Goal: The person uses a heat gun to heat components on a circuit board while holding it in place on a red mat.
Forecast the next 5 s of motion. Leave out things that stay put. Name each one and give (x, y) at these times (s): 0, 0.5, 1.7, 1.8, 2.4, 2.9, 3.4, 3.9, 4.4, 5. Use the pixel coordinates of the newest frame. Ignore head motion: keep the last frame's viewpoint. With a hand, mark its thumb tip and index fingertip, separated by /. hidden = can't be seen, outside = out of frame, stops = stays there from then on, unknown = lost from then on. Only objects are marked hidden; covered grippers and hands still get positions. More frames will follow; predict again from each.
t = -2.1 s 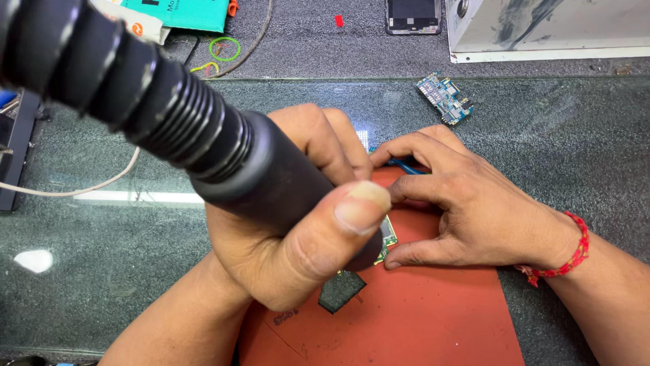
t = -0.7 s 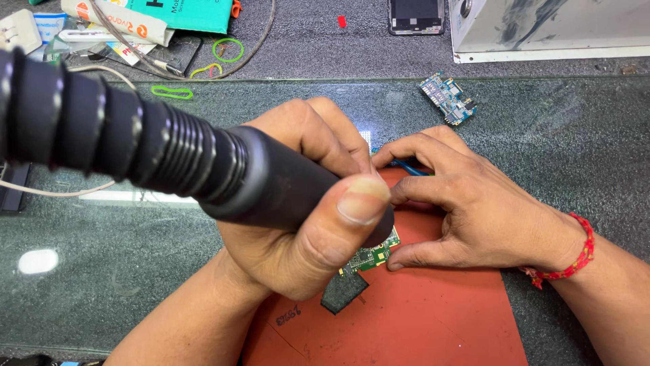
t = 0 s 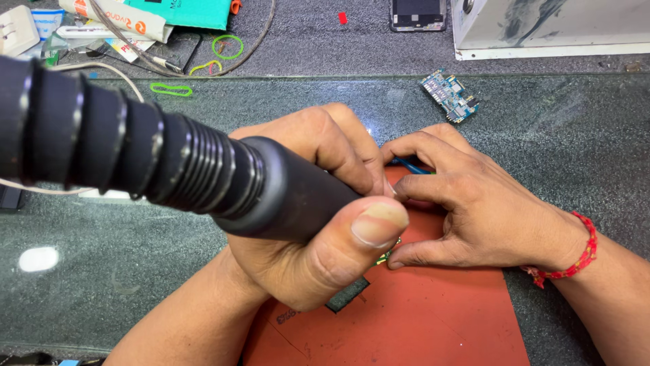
black heat gun with ribbed hose: (301, 199) (288, 198) (254, 188) (235, 184) (253, 204) (249, 179) (261, 194) (252, 186) (258, 183) (262, 201)
green circuit board: (384, 257) (378, 252) (365, 253) (366, 253) (372, 247) (369, 239) (369, 236) (369, 237) (371, 241) (373, 252)
left hand: (395, 205)/(356, 200) (386, 193)/(346, 196) (332, 177)/(300, 206) (315, 180)/(291, 201) (333, 193)/(299, 234) (332, 159)/(291, 223) (347, 164)/(300, 220) (338, 152)/(298, 211) (343, 175)/(302, 230) (344, 194)/(308, 234)
right hand: (393, 268)/(391, 211) (391, 269)/(386, 209) (388, 270)/(380, 217) (391, 273)/(384, 222) (398, 267)/(380, 204) (392, 265)/(383, 209) (392, 261)/(382, 202) (393, 265)/(378, 211) (392, 261)/(378, 202) (389, 264)/(365, 187)

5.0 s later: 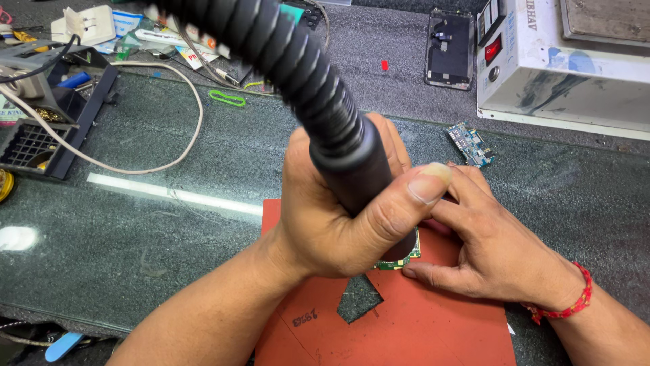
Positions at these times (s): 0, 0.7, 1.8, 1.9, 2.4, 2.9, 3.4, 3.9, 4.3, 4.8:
black heat gun with ribbed hose: (360, 179) (362, 183) (370, 197) (370, 195) (377, 203) (388, 212) (388, 214) (386, 211) (386, 211) (381, 208)
green circuit board: (398, 260) (401, 259) (408, 256) (409, 256) (422, 255) hidden hidden hidden hidden hidden
left hand: (435, 177)/(384, 213) (433, 183)/(392, 201) (435, 201)/(402, 197) (434, 202)/(398, 197) (445, 214)/(404, 209) (455, 224)/(413, 209) (465, 235)/(415, 206) (464, 241)/(416, 212) (459, 237)/(414, 217) (455, 234)/(411, 216)
right hand: (410, 274)/(399, 202) (413, 275)/(399, 202) (414, 274)/(404, 209) (414, 275)/(403, 210) (414, 274)/(406, 221) (419, 270)/(409, 217) (424, 269)/(406, 211) (425, 268)/(408, 215) (425, 268)/(411, 219) (421, 270)/(412, 222)

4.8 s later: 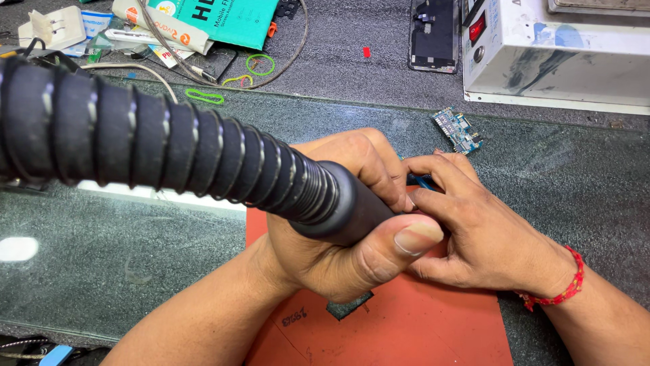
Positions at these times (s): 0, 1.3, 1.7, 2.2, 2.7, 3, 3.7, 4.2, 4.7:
black heat gun with ribbed hose: (353, 208) (342, 204) (339, 201) (323, 187) (309, 183) (312, 183) (313, 184) (320, 188) (319, 192)
green circuit board: hidden (406, 247) (400, 242) (392, 237) (387, 228) stops
left hand: (432, 235)/(387, 214) (421, 213)/(376, 205) (417, 214)/(373, 207) (391, 186)/(356, 201) (376, 177)/(347, 191) (375, 180)/(348, 200) (378, 186)/(347, 205) (389, 190)/(352, 204) (388, 194)/(355, 205)
right hand: (412, 262)/(400, 212) (403, 267)/(392, 214) (403, 267)/(392, 209) (396, 265)/(388, 205) (401, 255)/(397, 202) stops

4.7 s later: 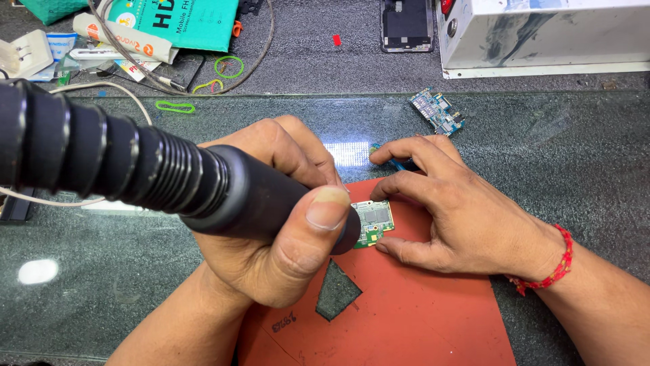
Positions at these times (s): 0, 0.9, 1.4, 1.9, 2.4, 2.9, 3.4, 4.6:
black heat gun with ribbed hose: (264, 199) (265, 197) (237, 175) (221, 177) (235, 179) (242, 185) (254, 193) (460, 164)
green circuit board: (371, 223) (372, 223) (367, 222) (363, 223) (364, 224) (363, 224) (374, 228) (324, 258)
left hand: (337, 194)/(309, 208) (334, 194)/(308, 205) (306, 163)/(285, 184) (289, 155)/(263, 175) (307, 165)/(283, 189) (316, 169)/(281, 190) (315, 185)/(301, 191) (410, 134)/(436, 137)
right hand: (385, 250)/(377, 198) (388, 251)/(380, 199) (388, 248)/(381, 200) (387, 247)/(381, 200) (388, 251)/(381, 201) (389, 249)/(382, 201) (387, 261)/(377, 200) (423, 203)/(406, 176)

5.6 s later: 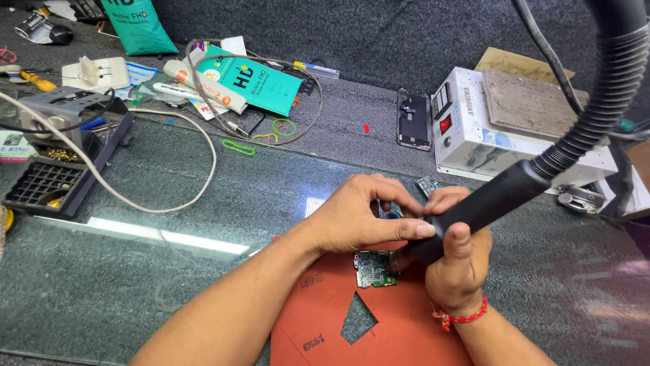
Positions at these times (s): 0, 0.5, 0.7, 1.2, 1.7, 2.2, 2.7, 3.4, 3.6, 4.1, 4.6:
black heat gun with ribbed hose: (479, 209) (472, 208) (494, 205) (483, 210) (499, 227) (489, 216) (482, 216) stops
left hand: (422, 237)/(420, 220) (425, 254)/(432, 218) (426, 252)/(433, 216) (432, 267)/(445, 216) (365, 269)/(370, 227) (356, 278)/(369, 247) stops
right hand: (461, 230)/(438, 210) (433, 235)/(427, 212) (453, 228)/(447, 206) (457, 238)/(447, 201) (484, 237)/(470, 226) (472, 220)/(464, 215) (462, 216)/(458, 213) stops

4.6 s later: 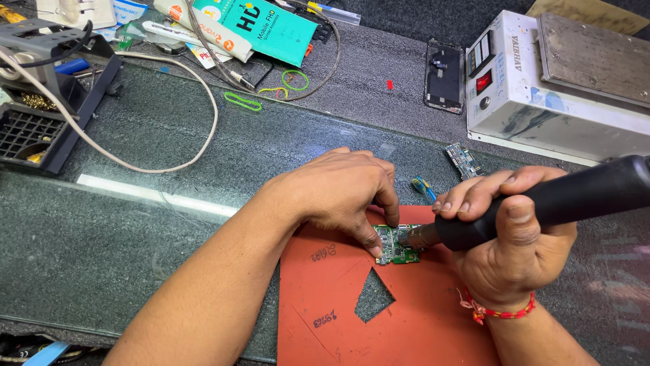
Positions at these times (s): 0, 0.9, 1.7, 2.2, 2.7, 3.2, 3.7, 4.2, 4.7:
black heat gun with ribbed hose: (542, 203) (521, 207) (540, 204) (543, 205) (537, 210) (533, 213) (529, 213) (553, 208) (548, 209)
left hand: (372, 263)/(388, 225) (369, 263)/(386, 229) (366, 264)/(388, 230) (366, 263)/(387, 229) (371, 263)/(391, 229) (368, 266)/(385, 230) (371, 262)/(387, 227) (384, 166)/(381, 158) (385, 165)/(381, 156)
right hand: (518, 201)/(510, 194) (524, 204)/(513, 202) (521, 211)/(512, 194) (526, 205)/(512, 200) (521, 213)/(513, 199) (532, 212)/(519, 197) (518, 216)/(505, 199) (531, 209)/(519, 200) (521, 213)/(513, 195)

